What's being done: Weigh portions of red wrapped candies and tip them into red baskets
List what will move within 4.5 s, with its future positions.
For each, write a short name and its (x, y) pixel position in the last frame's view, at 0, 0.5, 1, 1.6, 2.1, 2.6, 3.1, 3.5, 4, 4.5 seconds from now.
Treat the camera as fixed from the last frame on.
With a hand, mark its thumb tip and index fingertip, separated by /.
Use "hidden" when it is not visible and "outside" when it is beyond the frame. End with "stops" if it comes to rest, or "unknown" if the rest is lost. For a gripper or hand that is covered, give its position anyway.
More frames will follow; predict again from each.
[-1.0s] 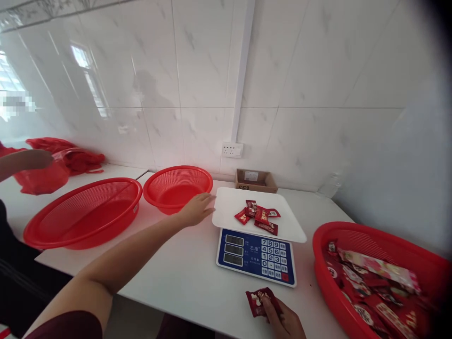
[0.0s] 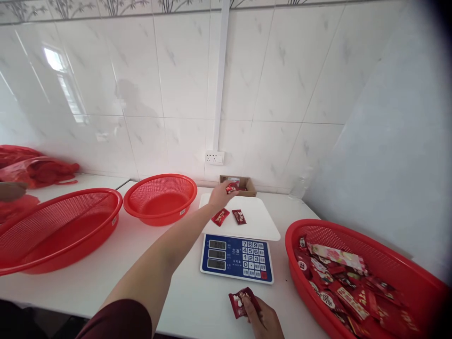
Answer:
dark red square candy packet: (242, 302) (241, 303) (241, 302) (241, 302) (241, 302) (241, 302) (238, 246) (236, 212) stops
handful of red wrapped candies: (232, 186) (171, 185) (171, 207) stops
pair of small red candy packets: (230, 217) (230, 217) (230, 217) (243, 219) (242, 219) (207, 195) hidden hidden hidden hidden
left hand: (236, 191)/(233, 182) (176, 186)/(172, 182) (238, 212)/(233, 200) (252, 224)/(246, 214) (250, 220)/(241, 212) (206, 187)/(204, 189) (192, 215)/(194, 213) (228, 291)/(231, 295) (230, 294)/(232, 303) (229, 289)/(232, 297)

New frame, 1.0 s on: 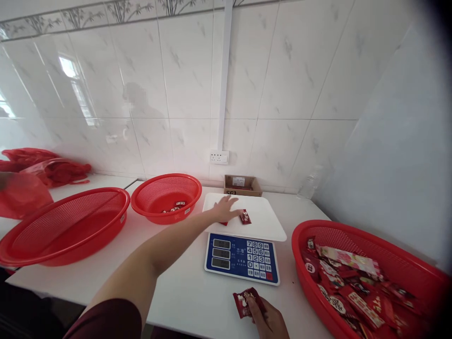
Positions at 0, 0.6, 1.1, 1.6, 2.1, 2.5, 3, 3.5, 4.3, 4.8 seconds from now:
dark red square candy packet: (246, 302) (246, 302) (246, 302) (245, 302) (242, 245) (240, 212) stops
pair of small red candy packets: (237, 218) (246, 218) (245, 218) (210, 194) hidden hidden hidden hidden hidden hidden
left hand: (243, 211)/(238, 199) (257, 223)/(250, 213) (255, 220)/(246, 211) (211, 186)/(208, 188) (196, 214)/(198, 211) (232, 290)/(235, 294) (233, 293)/(236, 302) (232, 288)/(235, 296) stops

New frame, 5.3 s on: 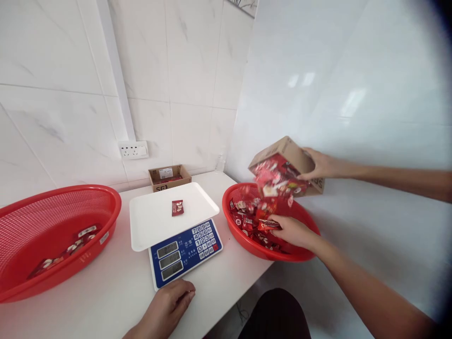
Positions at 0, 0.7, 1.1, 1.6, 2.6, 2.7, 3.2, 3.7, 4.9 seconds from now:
oblong red candy with white lettering: (267, 226) (272, 217) (250, 203) (185, 216) stops
small dark red candy packet: hidden hidden hidden (200, 197) (187, 204) (186, 200) stops
red and yellow candy: hidden hidden hidden hidden hidden hidden (202, 193) (194, 207) (194, 207)
right hand: (273, 231)/(265, 221) (274, 217)/(269, 215) (247, 207)/(244, 206) (199, 200)/(197, 195) (194, 208)/(183, 207) (194, 210)/(184, 210) (198, 199)/(194, 190) (222, 198)/(218, 185) (236, 228)/(231, 215)

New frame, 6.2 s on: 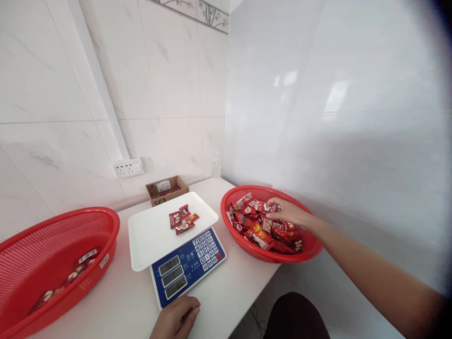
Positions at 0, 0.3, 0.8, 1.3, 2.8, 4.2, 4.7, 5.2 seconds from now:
red and white candy packet: hidden hidden hidden (243, 199) (190, 216) stops
right hand: (266, 214)/(266, 207) (267, 204)/(263, 199) (283, 218)/(275, 211) (245, 203)/(240, 192) (247, 210)/(243, 202) (166, 240)/(171, 221) (228, 206)/(228, 196) unknown

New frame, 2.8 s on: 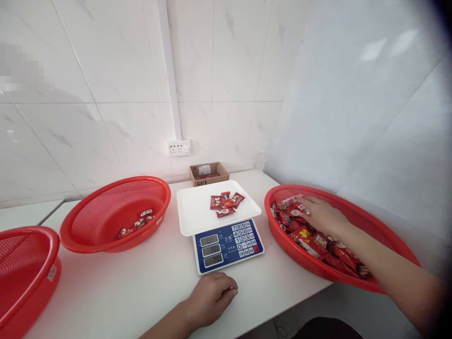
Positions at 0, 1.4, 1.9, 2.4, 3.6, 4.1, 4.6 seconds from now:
right hand: (299, 210)/(294, 200) (210, 216)/(214, 201) (278, 200)/(277, 190) unknown

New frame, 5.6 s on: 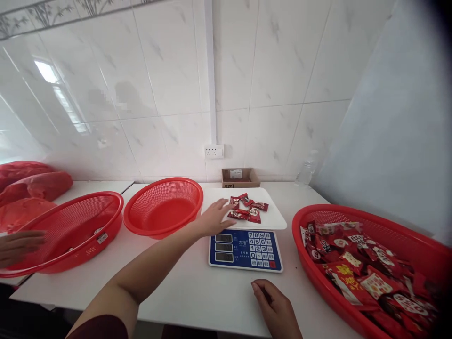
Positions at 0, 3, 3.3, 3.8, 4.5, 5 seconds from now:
pair of bright red snack packets: hidden hidden hidden hidden (394, 267) (253, 201)
left hand: (234, 221)/(233, 205) (191, 203)/(190, 197) (242, 280)/(250, 276) (252, 290)/(255, 297) (252, 296)/(255, 306) (249, 295)/(255, 302)
right hand: (254, 285)/(251, 289) (253, 289)/(253, 292) (270, 286)/(262, 279) (356, 287)/(333, 258) (377, 249)/(368, 242) (255, 204)/(260, 193)

